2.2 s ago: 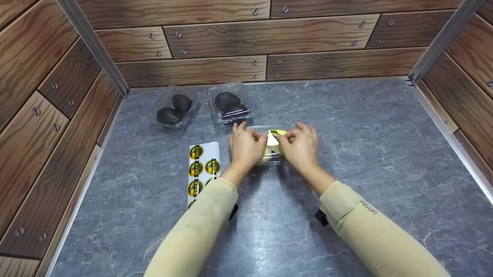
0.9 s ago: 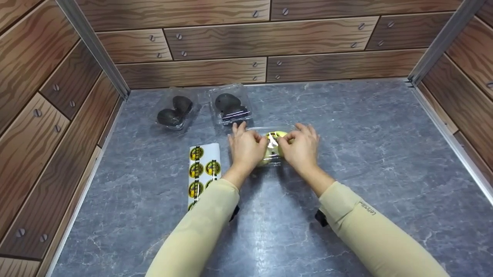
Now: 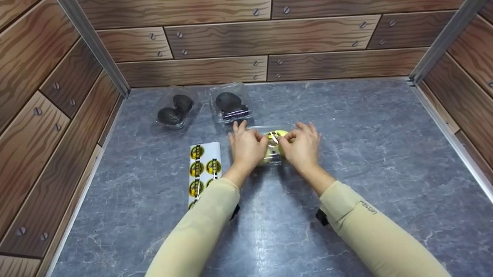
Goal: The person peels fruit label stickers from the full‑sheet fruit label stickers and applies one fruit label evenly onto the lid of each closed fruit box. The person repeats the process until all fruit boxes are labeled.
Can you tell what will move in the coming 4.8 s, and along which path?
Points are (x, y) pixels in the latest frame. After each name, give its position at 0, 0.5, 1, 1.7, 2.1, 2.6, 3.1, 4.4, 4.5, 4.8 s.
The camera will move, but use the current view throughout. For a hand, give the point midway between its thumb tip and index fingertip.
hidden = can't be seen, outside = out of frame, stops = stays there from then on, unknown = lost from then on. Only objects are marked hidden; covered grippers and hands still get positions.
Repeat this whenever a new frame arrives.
left hand: (270, 145) (270, 145) (270, 145) (270, 145) (269, 145) (265, 132) stops
right hand: (290, 144) (290, 144) (290, 144) (289, 144) (290, 144) (294, 132) stops

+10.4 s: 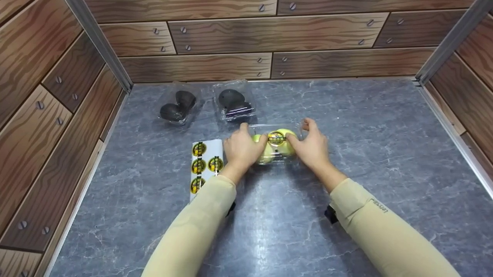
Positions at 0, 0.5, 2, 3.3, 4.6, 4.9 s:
round yellow and black fruit label sticker: (277, 138) (276, 138) (281, 136) (310, 113) (324, 97) (325, 95)
clear plastic box of two yellow-green fruits: (276, 144) (276, 144) (279, 142) (307, 119) (321, 105) (322, 102)
left hand: (263, 133) (264, 133) (267, 148) (299, 129) (308, 113) (308, 110)
right hand: (303, 130) (301, 129) (308, 150) (335, 131) (349, 116) (351, 113)

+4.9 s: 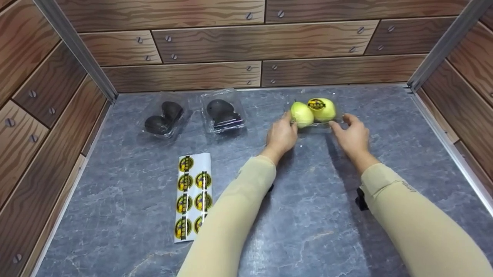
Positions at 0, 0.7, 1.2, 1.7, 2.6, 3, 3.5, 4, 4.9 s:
left hand: (300, 120) (301, 119) (301, 118) (300, 119) (276, 112) (245, 108) (218, 114) (212, 121) (217, 126)
right hand: (343, 123) (344, 120) (344, 119) (344, 120) (342, 115) (327, 112) (296, 115) (271, 123) (255, 127)

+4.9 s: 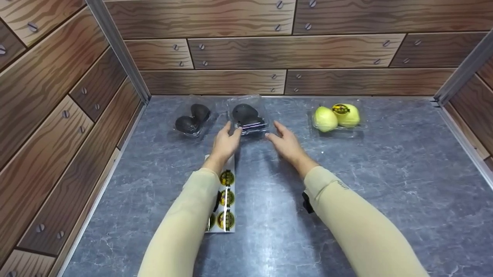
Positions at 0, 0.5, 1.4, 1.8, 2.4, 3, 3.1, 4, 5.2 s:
clear plastic box of two dark avocados: (247, 117) (247, 118) (266, 127) (273, 133) (279, 140) (288, 145) stops
left hand: (242, 128) (244, 128) (262, 139) (270, 146) (283, 156) (299, 168) (301, 169) (265, 128) (273, 134)
right hand: (278, 131) (276, 129) (297, 137) (305, 141) (315, 142) (323, 142) (324, 142) (332, 149) (325, 148)

